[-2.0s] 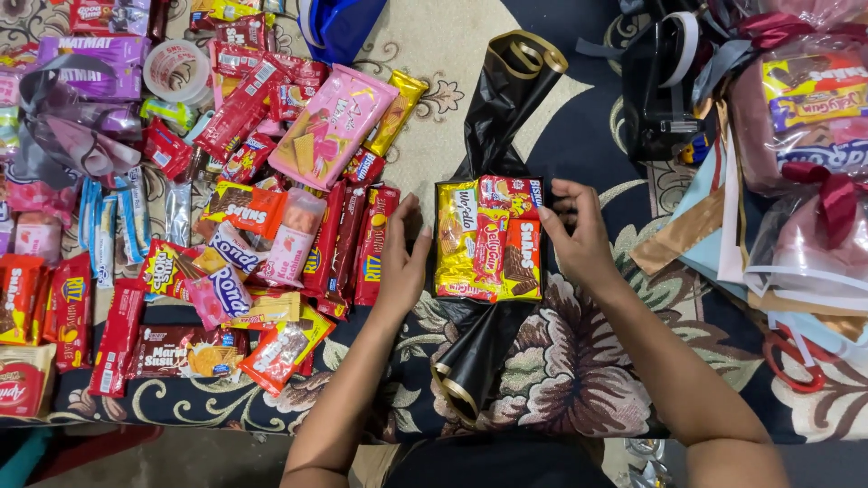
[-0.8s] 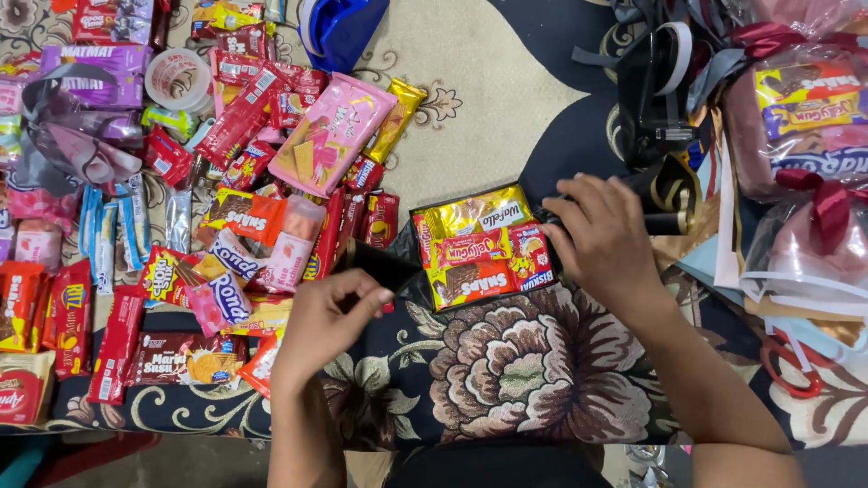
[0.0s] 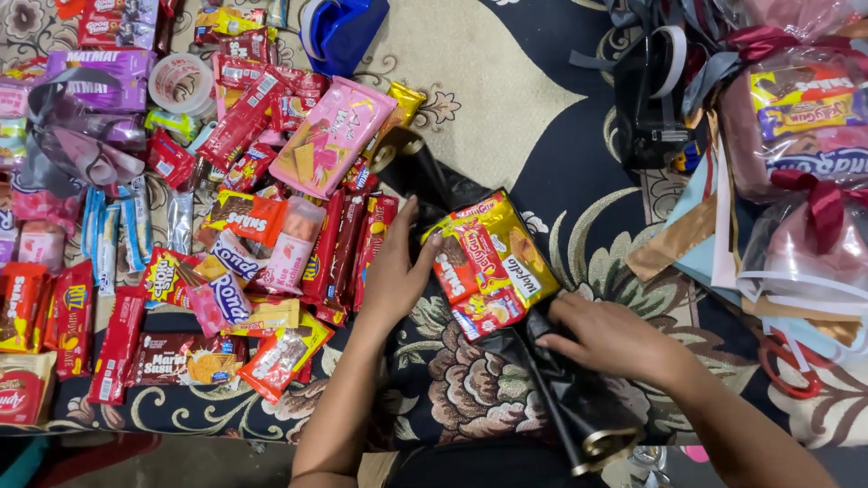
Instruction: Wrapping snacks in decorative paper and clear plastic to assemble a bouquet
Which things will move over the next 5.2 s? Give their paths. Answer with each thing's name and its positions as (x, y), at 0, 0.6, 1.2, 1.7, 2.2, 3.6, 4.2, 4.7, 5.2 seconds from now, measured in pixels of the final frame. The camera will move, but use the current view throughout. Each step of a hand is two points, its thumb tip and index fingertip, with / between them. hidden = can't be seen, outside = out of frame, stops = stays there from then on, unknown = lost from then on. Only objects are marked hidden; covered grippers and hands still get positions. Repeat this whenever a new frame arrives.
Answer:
left hand: (441, 238)/(415, 197) (464, 184)/(455, 176) (459, 184)/(452, 175) (483, 185)/(447, 146) (464, 182)/(452, 147) (443, 181)/(434, 163) (439, 184)/(424, 150) (444, 170)/(422, 134) (429, 148)/(427, 137)
right hand: (542, 337)/(556, 329) (500, 193)/(496, 187) (494, 185)/(497, 184) (504, 179)/(506, 172) (500, 188)/(501, 175) (492, 197)/(487, 186) (470, 204)/(477, 197) (468, 206)/(475, 204) (465, 208)/(470, 204)

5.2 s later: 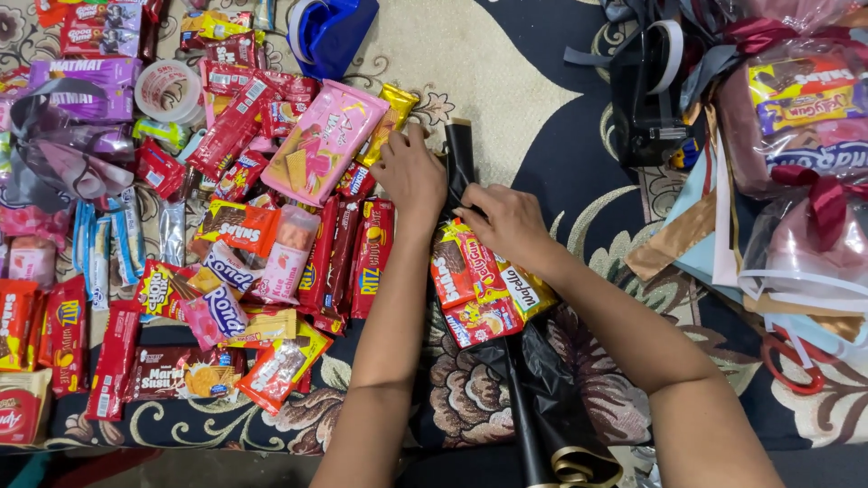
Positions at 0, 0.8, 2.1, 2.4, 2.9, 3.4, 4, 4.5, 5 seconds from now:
snack bundle in black gold-edged wrapping paper: (488, 279) (489, 280) (492, 290) (491, 292) (489, 298) stops
left hand: (425, 151)/(423, 140) (449, 225)/(446, 213) (450, 231)/(439, 197) (456, 240)/(449, 213) (459, 235)/(455, 205) (449, 227)/(451, 197) (430, 222)/(430, 206) (433, 148)/(436, 168) (438, 193)/(424, 190)
right hand: (464, 212)/(469, 208) (481, 204)/(474, 179) (471, 214)/(464, 188) (482, 208)/(484, 193) (475, 221)/(473, 217) (450, 244)/(458, 225) (453, 245)/(474, 233) (449, 241)/(466, 235) (448, 239)/(470, 235)

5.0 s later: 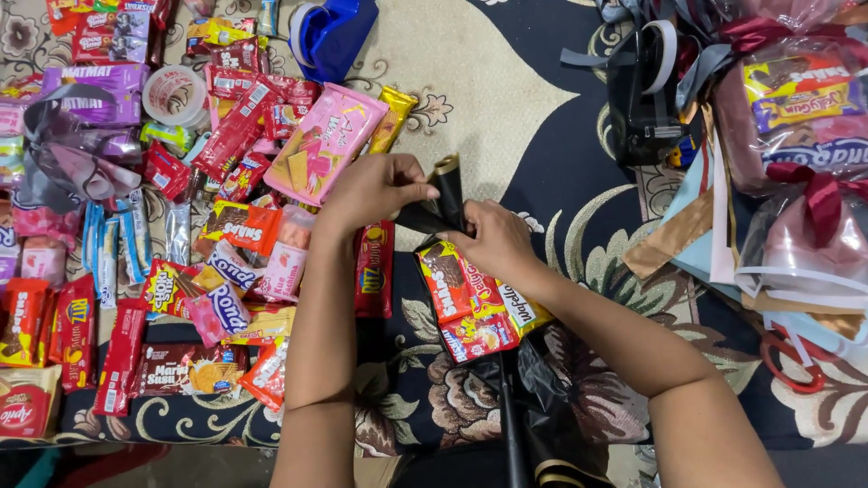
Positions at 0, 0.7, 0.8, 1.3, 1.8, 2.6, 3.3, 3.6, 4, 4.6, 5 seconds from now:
snack bundle in black gold-edged wrapping paper: (481, 294) (468, 245) (470, 214) (463, 199) (494, 220) (465, 261) stops
left hand: (435, 192)/(422, 189) (438, 235)/(427, 222) (446, 275)/(434, 244) (399, 302)/(420, 265) (403, 169)/(413, 157) (459, 183)/(435, 182) (466, 181)/(460, 191) (443, 163)/(448, 176) (476, 186)/(435, 159) (435, 181)/(431, 158) (441, 167)/(425, 154)
right hand: (445, 238)/(468, 234) (463, 156)/(476, 156) (492, 132)/(503, 134) (514, 138)/(525, 93) (567, 246)/(581, 231) (498, 189)/(510, 195) (488, 187)/(501, 187) (486, 188)/(481, 180) (474, 192)/(475, 186) (463, 189)/(466, 183) (469, 194)/(471, 190)

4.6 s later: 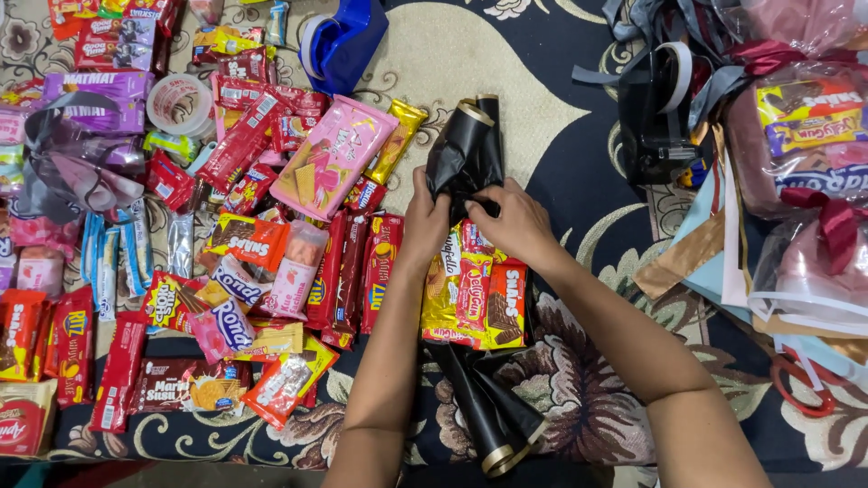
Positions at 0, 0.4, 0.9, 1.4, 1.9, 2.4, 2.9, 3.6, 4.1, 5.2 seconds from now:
snack bundle in black gold-edged wrapping paper: (475, 283) (475, 284) (475, 285) (476, 283) (475, 285) (477, 286) (474, 285) (473, 285) (473, 286) (484, 299)
left hand: (445, 197)/(441, 173) (451, 182)/(435, 169) (449, 186)/(431, 166) (443, 171)/(432, 165) (434, 165)/(447, 175) (449, 169)/(429, 178) (453, 132)/(456, 106) (392, 116)/(361, 112) (455, 210)/(441, 204) (460, 228)/(468, 200)
right hand: (472, 204)/(474, 197) (479, 210)/(481, 205) (481, 207)/(480, 205) (498, 198)/(492, 184) (468, 210)/(475, 197) (475, 208)/(474, 200) (473, 206)/(475, 199) (474, 207)/(471, 194) (476, 211)/(472, 190) (499, 197)/(484, 188)

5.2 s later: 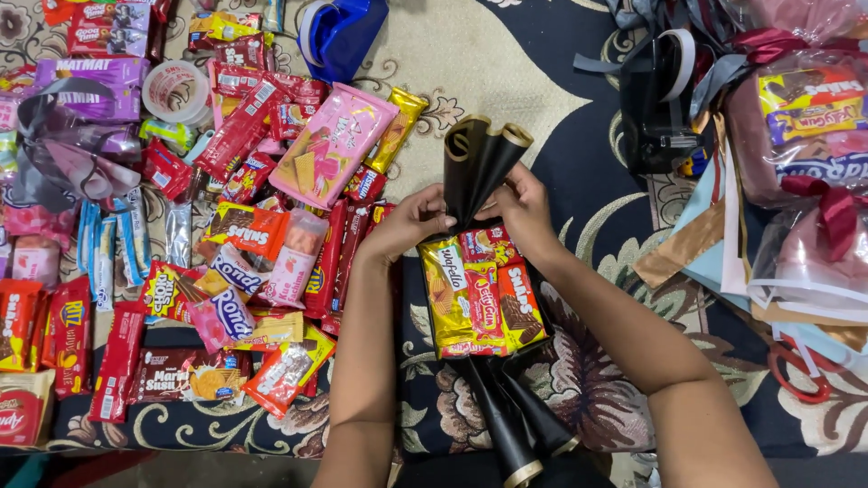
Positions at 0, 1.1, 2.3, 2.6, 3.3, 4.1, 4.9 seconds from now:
snack bundle in black gold-edged wrapping paper: (481, 291) (485, 300) (492, 225) (495, 226) stops
left hand: (458, 219)/(467, 192) (458, 228)/(463, 216) (417, 221)/(416, 218) (419, 231)/(420, 224) (428, 244)/(422, 237) (429, 233)/(414, 229) (409, 223)/(426, 197)
right hand: (497, 188)/(482, 179) (489, 215)/(489, 215) (580, 260)/(574, 200) (579, 249)/(573, 186) (577, 227)/(571, 223) (583, 218)/(576, 217) (579, 218)/(576, 217)

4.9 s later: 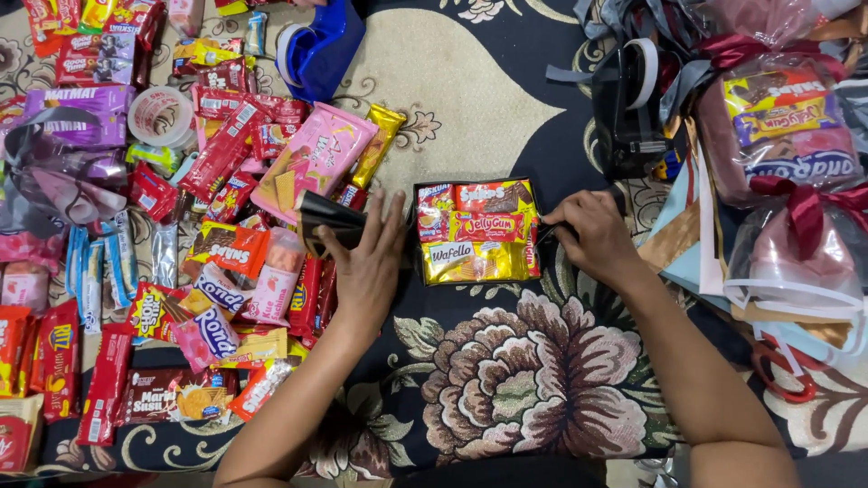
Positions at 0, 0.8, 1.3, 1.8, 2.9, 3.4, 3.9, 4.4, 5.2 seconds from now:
left hand: (386, 236)/(403, 209) (394, 241)/(411, 232) (407, 249)/(408, 245) (406, 253)/(408, 249) (397, 254)/(404, 249) (397, 252)/(411, 239) (406, 270)/(410, 237) (551, 279)/(578, 263) (771, 243)/(830, 231)
right hand: (557, 225)/(553, 224) (550, 218)/(545, 209) (558, 223)/(554, 219) (554, 224)/(552, 223) (552, 221)/(553, 225) (554, 224)/(554, 228) (574, 235)/(566, 215) outside outside

